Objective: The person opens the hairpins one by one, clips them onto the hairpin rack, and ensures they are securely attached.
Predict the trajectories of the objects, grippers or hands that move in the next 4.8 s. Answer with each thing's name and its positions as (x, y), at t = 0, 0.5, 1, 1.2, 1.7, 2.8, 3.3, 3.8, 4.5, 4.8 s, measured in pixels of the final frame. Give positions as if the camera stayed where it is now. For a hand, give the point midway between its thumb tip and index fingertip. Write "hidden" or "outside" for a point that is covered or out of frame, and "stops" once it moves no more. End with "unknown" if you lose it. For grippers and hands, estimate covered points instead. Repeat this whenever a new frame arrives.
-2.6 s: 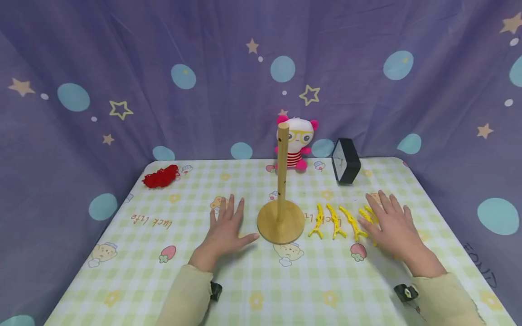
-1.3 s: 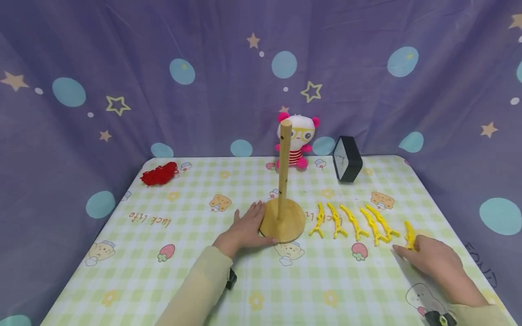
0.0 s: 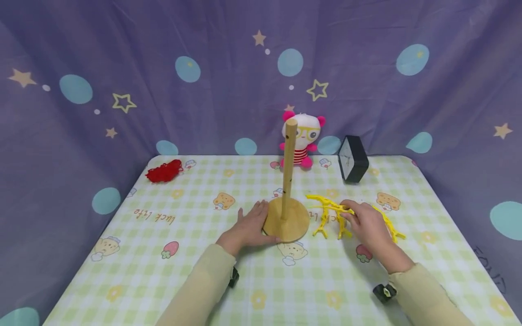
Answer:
yellow hair clip: (329, 204) (301, 208) (288, 208) stops
yellow hair clip: (390, 225) (390, 225) (390, 225) (390, 225) (390, 225) (388, 222) (391, 213) (362, 199) (309, 201) (292, 205)
right hand: (334, 210) (306, 210) (294, 210) (293, 210) (319, 210) (391, 236) (388, 225) (365, 208) (318, 205) (302, 204)

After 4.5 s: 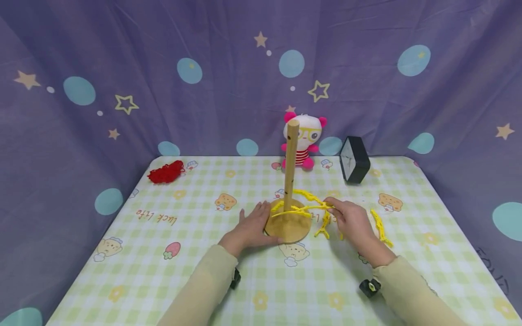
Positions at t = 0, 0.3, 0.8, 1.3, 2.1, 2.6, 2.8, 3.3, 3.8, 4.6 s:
yellow hair clip: (311, 202) (294, 205) (291, 209) stops
yellow hair clip: (379, 226) (379, 226) (379, 226) (380, 226) (380, 226) (381, 222) (381, 215) (357, 204) (330, 200) (293, 204)
right hand: (320, 206) (303, 205) (301, 206) (342, 218) (373, 236) (378, 238) (379, 228) (363, 210) (337, 204) (298, 202)

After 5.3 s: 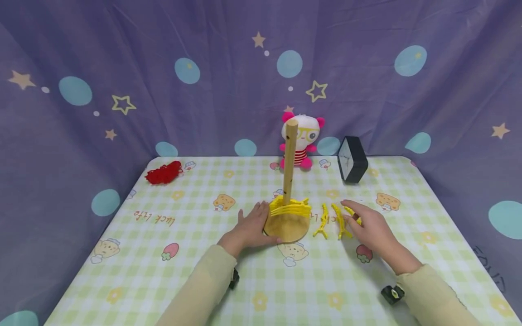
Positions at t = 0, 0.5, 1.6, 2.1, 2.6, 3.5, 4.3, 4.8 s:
yellow hair clip: (353, 215) (358, 221) (356, 213) (337, 197) (304, 197) (290, 203) stops
right hand: (335, 210) (352, 229) (355, 223) (344, 203) (311, 198) (316, 207) (334, 236) (337, 233)

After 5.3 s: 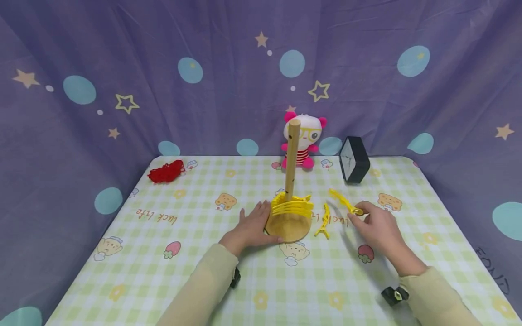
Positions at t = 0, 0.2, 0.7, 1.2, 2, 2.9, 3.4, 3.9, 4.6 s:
yellow hair clip: (345, 202) (343, 195) (335, 192) (309, 192) (293, 199) stops
yellow hair clip: (326, 220) (326, 220) (326, 220) (326, 220) (326, 220) (326, 216) (328, 215) (335, 191) (298, 191)
right hand: (346, 212) (348, 205) (345, 198) (321, 196) (305, 195) (317, 228) (320, 231) (339, 200) (312, 192)

